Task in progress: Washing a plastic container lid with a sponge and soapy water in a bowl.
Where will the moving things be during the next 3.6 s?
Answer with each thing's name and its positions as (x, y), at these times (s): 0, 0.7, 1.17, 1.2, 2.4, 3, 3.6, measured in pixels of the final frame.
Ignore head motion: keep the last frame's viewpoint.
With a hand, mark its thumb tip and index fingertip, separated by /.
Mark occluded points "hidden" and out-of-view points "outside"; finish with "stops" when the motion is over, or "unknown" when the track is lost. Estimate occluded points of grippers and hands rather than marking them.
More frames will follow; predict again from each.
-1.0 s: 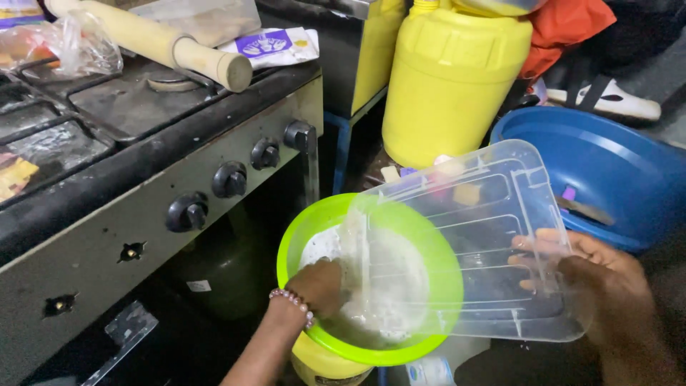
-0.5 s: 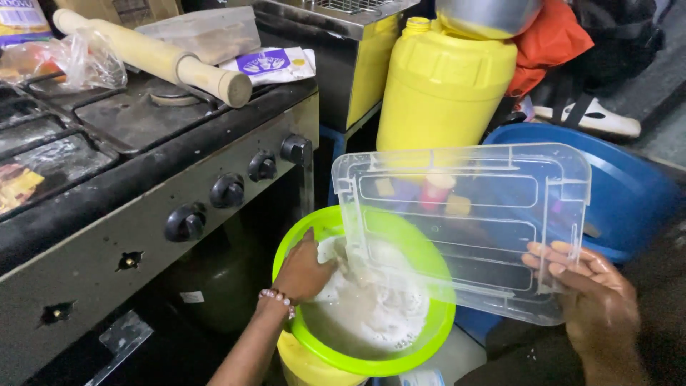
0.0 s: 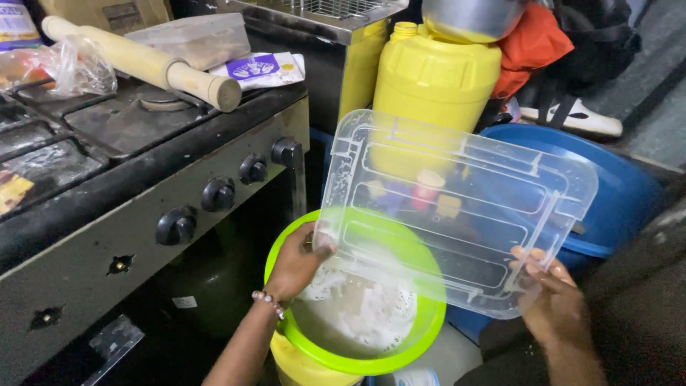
clear plastic container lid: (452, 209) (352, 193) (319, 222) (320, 220) (312, 243) (309, 238) (298, 211)
dark brown curtain: (638, 311) (638, 311) (638, 311) (638, 311) (638, 311) (638, 311) outside
left hand: (335, 246)/(333, 227) (308, 205)/(313, 191) (290, 246)/(287, 215) (293, 246)/(287, 210) (329, 366)/(295, 335) (361, 368)/(339, 323) (395, 302)/(401, 272)
right hand: (535, 264)/(520, 253) (381, 279)/(381, 286) (360, 264)/(352, 261) (360, 256)/(350, 252) (380, 290)/(378, 263) (417, 301)/(421, 280) (513, 304)/(514, 311)

